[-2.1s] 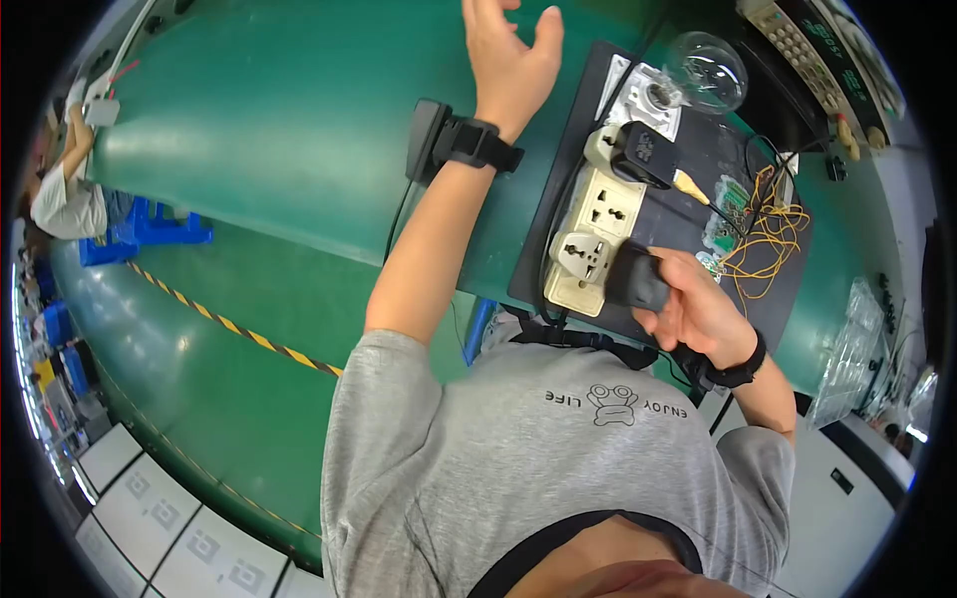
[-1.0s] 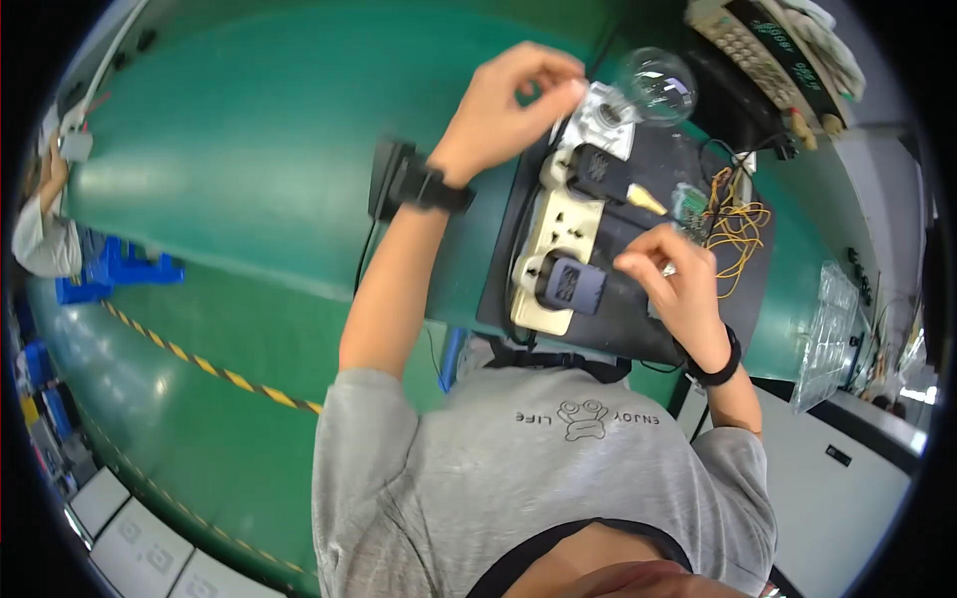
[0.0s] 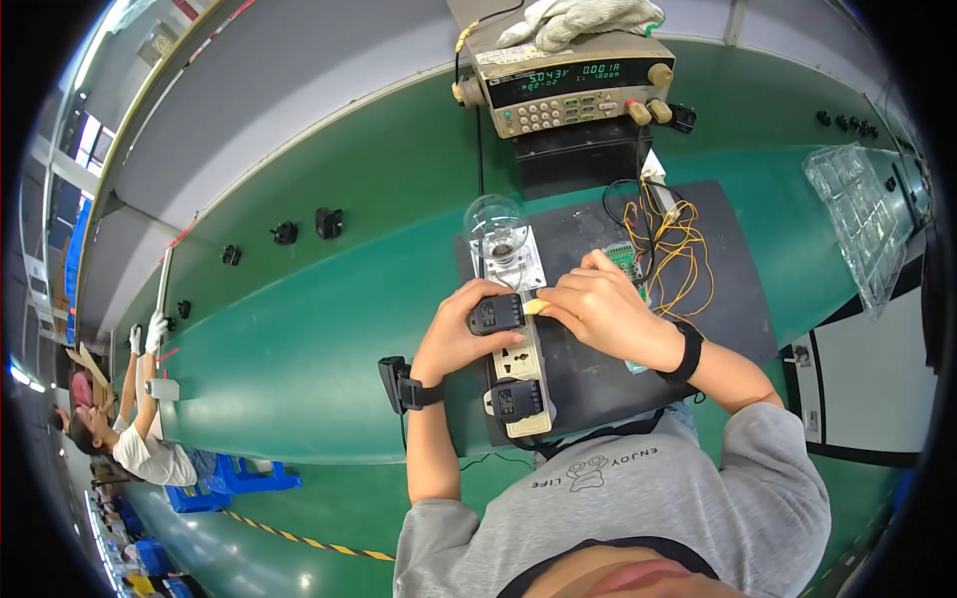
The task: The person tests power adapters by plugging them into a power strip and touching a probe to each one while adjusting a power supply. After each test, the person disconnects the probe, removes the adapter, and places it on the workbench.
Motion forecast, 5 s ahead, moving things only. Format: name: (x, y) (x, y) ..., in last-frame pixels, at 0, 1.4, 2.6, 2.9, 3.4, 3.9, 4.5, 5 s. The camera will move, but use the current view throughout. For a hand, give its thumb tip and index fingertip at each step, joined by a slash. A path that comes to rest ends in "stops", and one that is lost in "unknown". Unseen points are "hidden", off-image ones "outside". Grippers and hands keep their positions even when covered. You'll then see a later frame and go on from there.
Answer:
black power adapter: (496, 314) (389, 265) (319, 178) stops
black power adapter: hidden hidden (681, 169) (700, 181) (709, 199) (520, 275) (499, 314) (498, 313)
yellow USB test probe with cable: (535, 306) (550, 394) (556, 390) stops
left hand: (521, 340)/(510, 298) (400, 257)/(388, 257) (389, 226)/(360, 219) (388, 223)/(362, 218) (384, 251)/(357, 246) (393, 254)/(380, 245) (415, 250)/(412, 244) (524, 421)/(511, 371)
right hand: (549, 312)/(545, 299) (566, 403)/(563, 385) (667, 160)/(665, 163) (702, 206)/(692, 158) (710, 228)/(704, 179) (537, 264)/(513, 251) (525, 334)/(474, 315) (587, 381)/(592, 368)

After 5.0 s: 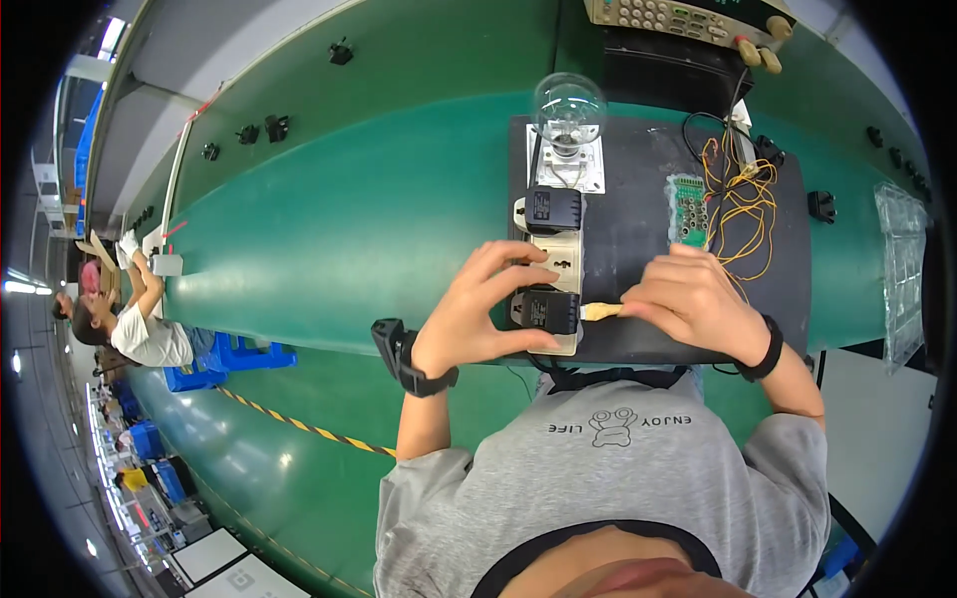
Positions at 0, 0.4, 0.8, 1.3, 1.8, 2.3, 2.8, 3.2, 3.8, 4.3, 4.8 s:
black power adapter: (546, 311) (544, 317) (546, 321) (457, 163) (443, 78) stops
black power adapter: (553, 208) (553, 208) (553, 208) (553, 208) (553, 208) (553, 208) (553, 208) (553, 208) (551, 209) (455, 128) (459, 117)
black power adapter: (769, 149) (769, 149) (769, 149) (769, 149) (779, 180) (779, 162) (542, 311) (542, 312) (550, 312) stops
yellow USB test probe with cable: (600, 311) (614, 218) (598, 215) (602, 216) (602, 216) (602, 216) (602, 216) (602, 216) (631, 284) (598, 314) (598, 312)
left hand: (552, 340)/(552, 279) (542, 346)/(547, 296) (542, 350)/(547, 300) (450, 190)/(434, 146) (446, 98)/(409, 86) (487, 149)/(478, 138) (499, 155)/(479, 143) (508, 147)/(497, 135) (560, 242)/(567, 193) (468, 129)/(446, 116) (462, 122)/(435, 111)
right hand: (631, 314)/(639, 301) (643, 230)/(646, 221) (618, 224)/(620, 217) (797, 193)/(789, 135) (766, 206)/(771, 161) (783, 190)/(787, 141) (583, 342)/(544, 285) (568, 342)/(536, 289) (657, 293)/(653, 275) (616, 328)/(613, 307) (840, 229)/(843, 171)

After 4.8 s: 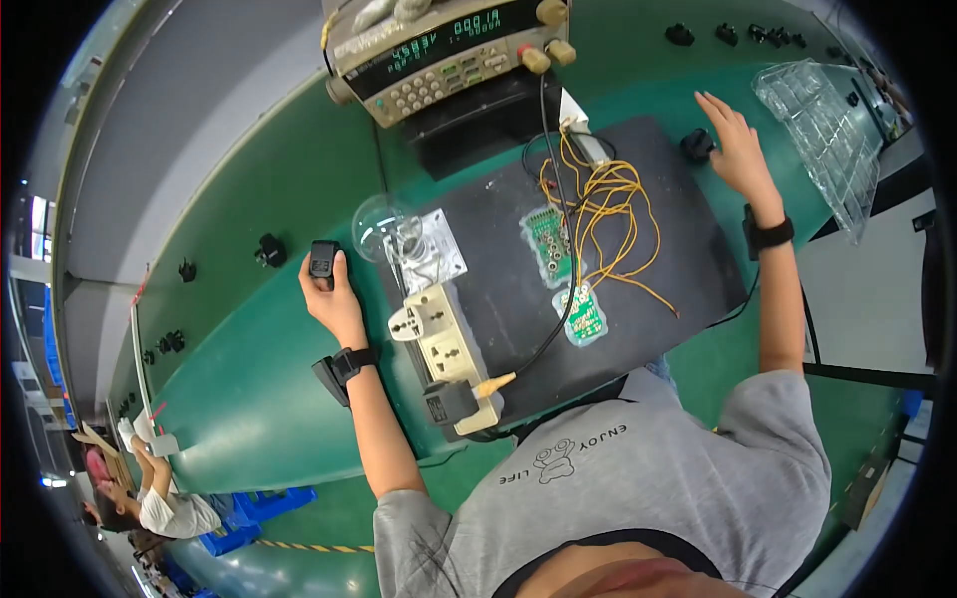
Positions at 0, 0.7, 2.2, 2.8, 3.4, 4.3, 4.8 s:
black power adapter: (323, 262) (248, 239) stops
black power adapter: (450, 401) (450, 401) (450, 401) (451, 402) (324, 286) (296, 226) (296, 226)
black power adapter: (697, 145) (635, 180) (411, 321) stops
black power adapter: (679, 34) (679, 34) (679, 34) (679, 34) (679, 34) (601, 47) (603, 102)
yellow USB test probe with cable: (492, 384) (492, 384) (505, 319) (446, 307) stops
left hand: (335, 256)/(312, 255) (369, 265)/(347, 254) (281, 334)/(325, 277) (474, 427)/(437, 359) (324, 299)/(292, 279) (335, 237)/(341, 216) (280, 282)/(325, 215)
right hand: (725, 151)/(699, 94) (650, 209)/(640, 147) (528, 323)/(514, 308) (466, 304)/(448, 293) (579, 278)/(572, 249) (607, 60)/(595, 34) (612, 119)/(608, 56)

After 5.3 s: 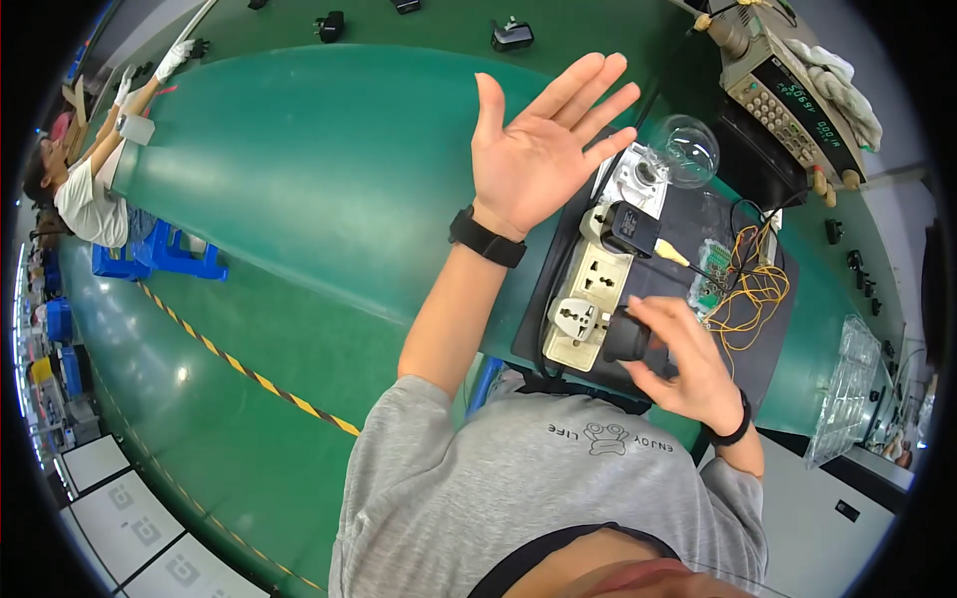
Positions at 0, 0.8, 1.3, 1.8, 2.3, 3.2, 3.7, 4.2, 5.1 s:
black power adapter: (631, 229) (631, 229) (631, 229) (631, 229) (631, 229) (651, 220) (587, 149) (573, 122) (564, 12)
black power adapter: (625, 335) (604, 306) (630, 307) (593, 320) (587, 322) (597, 325) stops
black power adapter: (833, 230) (833, 230) (833, 230) (833, 230) (833, 230) (833, 230) (833, 230) (833, 230) (793, 185)
yellow USB test probe with cable: (670, 253) (670, 253) (670, 253) (670, 253) (670, 253) (641, 334) (623, 339) (633, 337) (640, 342)
right hand: (636, 366)/(632, 307) (617, 337)/(612, 280) (635, 341)/(645, 280) (604, 361)/(602, 304) (599, 347)/(600, 298) (653, 345)/(657, 333) (631, 350)/(636, 336) (637, 348)/(644, 326) (788, 192)/(807, 181)

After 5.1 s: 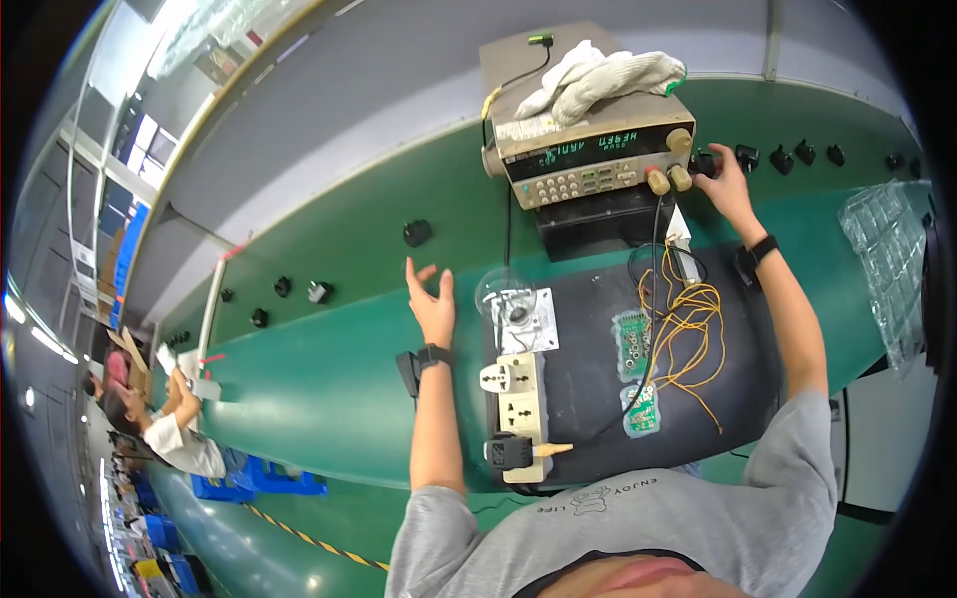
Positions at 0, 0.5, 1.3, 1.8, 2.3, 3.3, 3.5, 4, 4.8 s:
black power adapter: (508, 451) (508, 451) (508, 451) (508, 451) (510, 449) (318, 284) stops
black power adapter: (704, 164) (618, 325) (499, 370) stops
black power adapter: (746, 155) (746, 155) (746, 155) (746, 155) (730, 160) (696, 170) (716, 177) (700, 295) (558, 445)
yellow USB test probe with cable: (550, 448) (550, 448) (550, 448) (563, 419) (538, 367) stops
left hand: (448, 272)/(409, 257) (458, 283)/(449, 275) (471, 295)/(469, 290) (511, 452)/(499, 415) (525, 476)/(514, 435) (443, 289)/(418, 273) (449, 287)/(433, 272) (454, 295)/(439, 282) (466, 288)/(454, 279)
right hand: (695, 183)/(704, 153) (644, 330)/(631, 271) (525, 384)/(493, 354) (593, 423)/(579, 407) (556, 373)/(547, 358) (700, 185)/(684, 153) (721, 185)/(719, 175) (713, 274)/(686, 282) (567, 479)/(552, 402)

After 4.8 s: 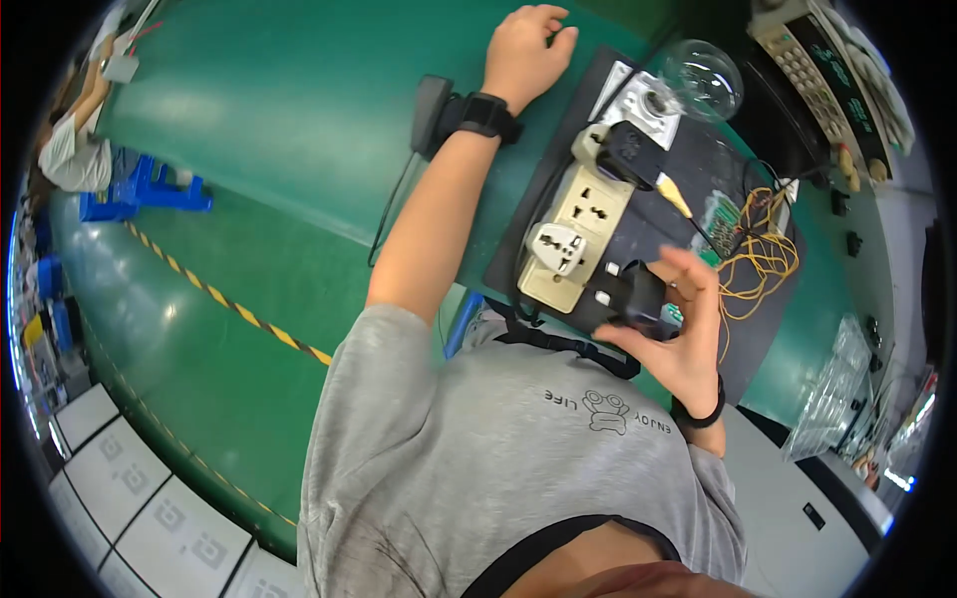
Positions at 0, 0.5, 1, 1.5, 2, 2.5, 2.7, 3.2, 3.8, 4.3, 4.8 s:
black power adapter: (631, 154) (631, 154) (630, 152) (627, 161) (587, 49) (494, 4) outside stops
black power adapter: (639, 296) (572, 259) (582, 265) stops
black power adapter: hidden hidden hidden hidden hidden hidden hidden (809, 162) (782, 179) (622, 155) (622, 155)
yellow USB test probe with cable: (673, 193) (673, 193) (660, 190) (653, 275) (624, 292) (633, 291) (633, 291) (633, 291) (633, 291) (633, 291) (682, 247)
left hand: (571, 32)/(559, 14) (575, 34)/(562, 14) (611, 185)/(627, 141) (605, 184)/(626, 143) (563, 74)/(582, 14) (501, 7)/outside (536, 26)/outside (553, 56)/(548, 20) (565, 48)/(556, 14) (568, 40)/(560, 13) (551, 302)/(584, 239)
right hand: (605, 339)/(657, 236) (574, 298)/(556, 220) (663, 216)/(673, 191) (676, 288)/(679, 271) (632, 310)/(639, 293) (646, 307)/(669, 275) (782, 235)/(805, 213) (798, 158)/(813, 151) (792, 211)/(829, 172) (619, 190)/(618, 135) (681, 275)/(686, 265)

